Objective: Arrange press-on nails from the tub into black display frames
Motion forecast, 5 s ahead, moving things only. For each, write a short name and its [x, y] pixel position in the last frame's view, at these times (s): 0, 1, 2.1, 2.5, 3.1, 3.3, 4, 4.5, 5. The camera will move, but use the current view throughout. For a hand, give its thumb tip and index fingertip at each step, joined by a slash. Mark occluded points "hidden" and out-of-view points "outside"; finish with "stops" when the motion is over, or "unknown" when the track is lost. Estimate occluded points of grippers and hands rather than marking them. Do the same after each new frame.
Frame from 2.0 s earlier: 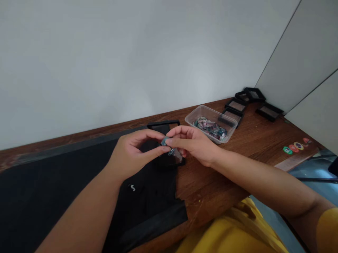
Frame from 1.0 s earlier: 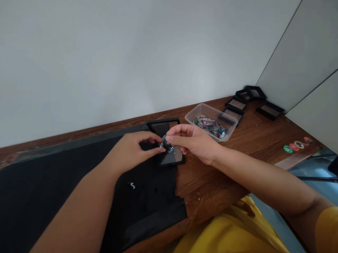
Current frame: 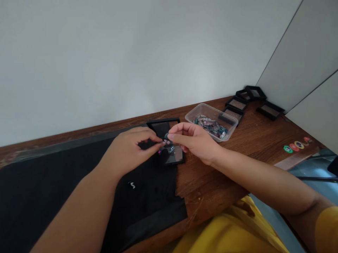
decorated press-on nail: [166, 138] [161, 135] [157, 131] [162, 133] [166, 133] [167, 133] [168, 138] [165, 141] [166, 147]
left hand: [162, 141]/[160, 144] [155, 130]/[159, 135] [153, 128]/[154, 130] [156, 130]/[160, 132] [161, 132]/[163, 135] [161, 133]/[164, 136] [169, 143]/[169, 131] [166, 143]/[164, 138] [167, 150]/[163, 149]
right hand: [157, 138]/[171, 134] [165, 140]/[168, 140] [167, 138]/[168, 135] [156, 142]/[164, 136] [166, 133]/[164, 138] [166, 131]/[167, 139] [165, 132]/[172, 139] [169, 134]/[173, 139] [172, 114]/[169, 142]

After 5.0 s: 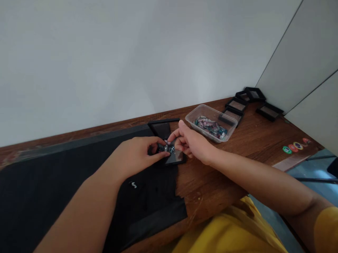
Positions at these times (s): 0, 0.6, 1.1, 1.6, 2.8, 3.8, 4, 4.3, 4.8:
left hand: [167, 150]/[163, 149] [161, 152]/[160, 149] [160, 153]/[160, 147] [168, 150]/[164, 142] [167, 145]/[168, 144] [168, 144]/[170, 143] [170, 145]/[171, 145] [169, 143]/[169, 144] [167, 141]/[172, 139]
right hand: [173, 115]/[170, 142] [169, 157]/[172, 147] [168, 154]/[173, 146] [168, 153]/[171, 147] [175, 143]/[170, 144] stops

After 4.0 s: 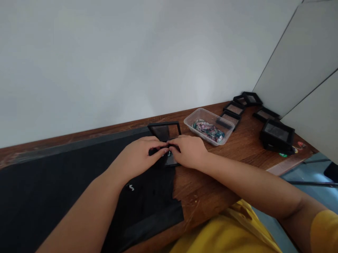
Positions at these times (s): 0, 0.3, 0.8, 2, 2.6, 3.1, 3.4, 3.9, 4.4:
left hand: [168, 148]/[169, 147] [167, 146]/[167, 147] [165, 144]/[170, 142] [166, 144]/[166, 145] [167, 145]/[167, 147] [167, 142]/[168, 144] [165, 139]/[165, 142] [166, 136]/[161, 128] [163, 135]/[161, 126]
right hand: [170, 147]/[167, 144] [170, 147]/[167, 144] [171, 146]/[170, 142] [171, 147]/[171, 146] [171, 145]/[171, 145] [173, 141]/[172, 141] [167, 145]/[168, 144] [164, 147]/[166, 148] [161, 148]/[165, 145]

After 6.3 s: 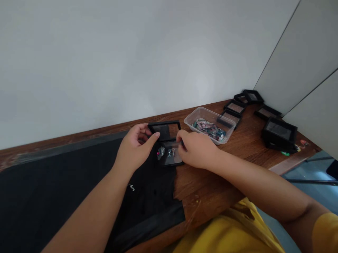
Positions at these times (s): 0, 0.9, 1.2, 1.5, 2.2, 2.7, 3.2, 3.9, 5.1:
left hand: [158, 133]/[151, 128] [160, 134]/[153, 136] [161, 135]/[154, 135] [160, 135]/[154, 136] [161, 135]/[153, 137] [161, 135]/[153, 136] [162, 136]/[154, 136] stops
right hand: [181, 145]/[179, 140] [189, 150]/[191, 145] [188, 148]/[190, 145] [187, 148]/[187, 144] [187, 143]/[188, 141] [187, 146]/[175, 142] [181, 145]/[174, 147] [182, 150]/[176, 152] [180, 150]/[174, 150]

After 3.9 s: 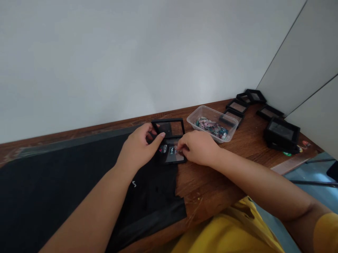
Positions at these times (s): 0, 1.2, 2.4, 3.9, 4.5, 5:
open black display frame: [171, 141] [171, 140] [171, 141] [179, 141] [178, 142] [177, 145]
decorated press-on nail: [165, 149] [165, 149] [165, 149] [172, 149] [172, 150] [174, 154]
pinkish press-on nail: [176, 150] [177, 150] [172, 162] [183, 150] stops
left hand: [164, 133]/[157, 134] [163, 134]/[158, 134] [162, 133]/[161, 133] [165, 134]/[162, 132] [170, 139]/[168, 131] [171, 140]/[168, 140]
right hand: [184, 148]/[177, 150] [181, 148]/[176, 148] [169, 159]/[169, 159] [193, 151]/[183, 148] [186, 148]/[180, 141] [186, 149]/[180, 144]

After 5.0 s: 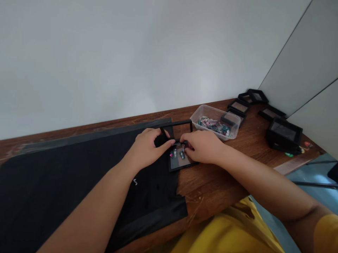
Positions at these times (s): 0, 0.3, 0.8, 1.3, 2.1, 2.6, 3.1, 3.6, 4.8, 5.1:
pinkish press-on nail: [184, 147] [182, 147] [180, 148] hidden hidden hidden [185, 152] stops
left hand: [173, 139]/[169, 139] [170, 139]/[167, 138] [170, 139]/[167, 139] [171, 139]/[166, 140] [171, 139]/[168, 139] [173, 142]/[166, 132] [177, 154]/[172, 132] [178, 148]/[173, 133] [176, 149]/[172, 130] [173, 156]/[173, 133]
right hand: [187, 148]/[182, 143] [184, 147]/[182, 144] [183, 148]/[177, 144] [184, 148]/[173, 140] [183, 149]/[181, 148] [184, 154]/[183, 155] [192, 155]/[180, 149] [188, 153]/[183, 147] [191, 154]/[186, 151] [191, 150]/[185, 148]

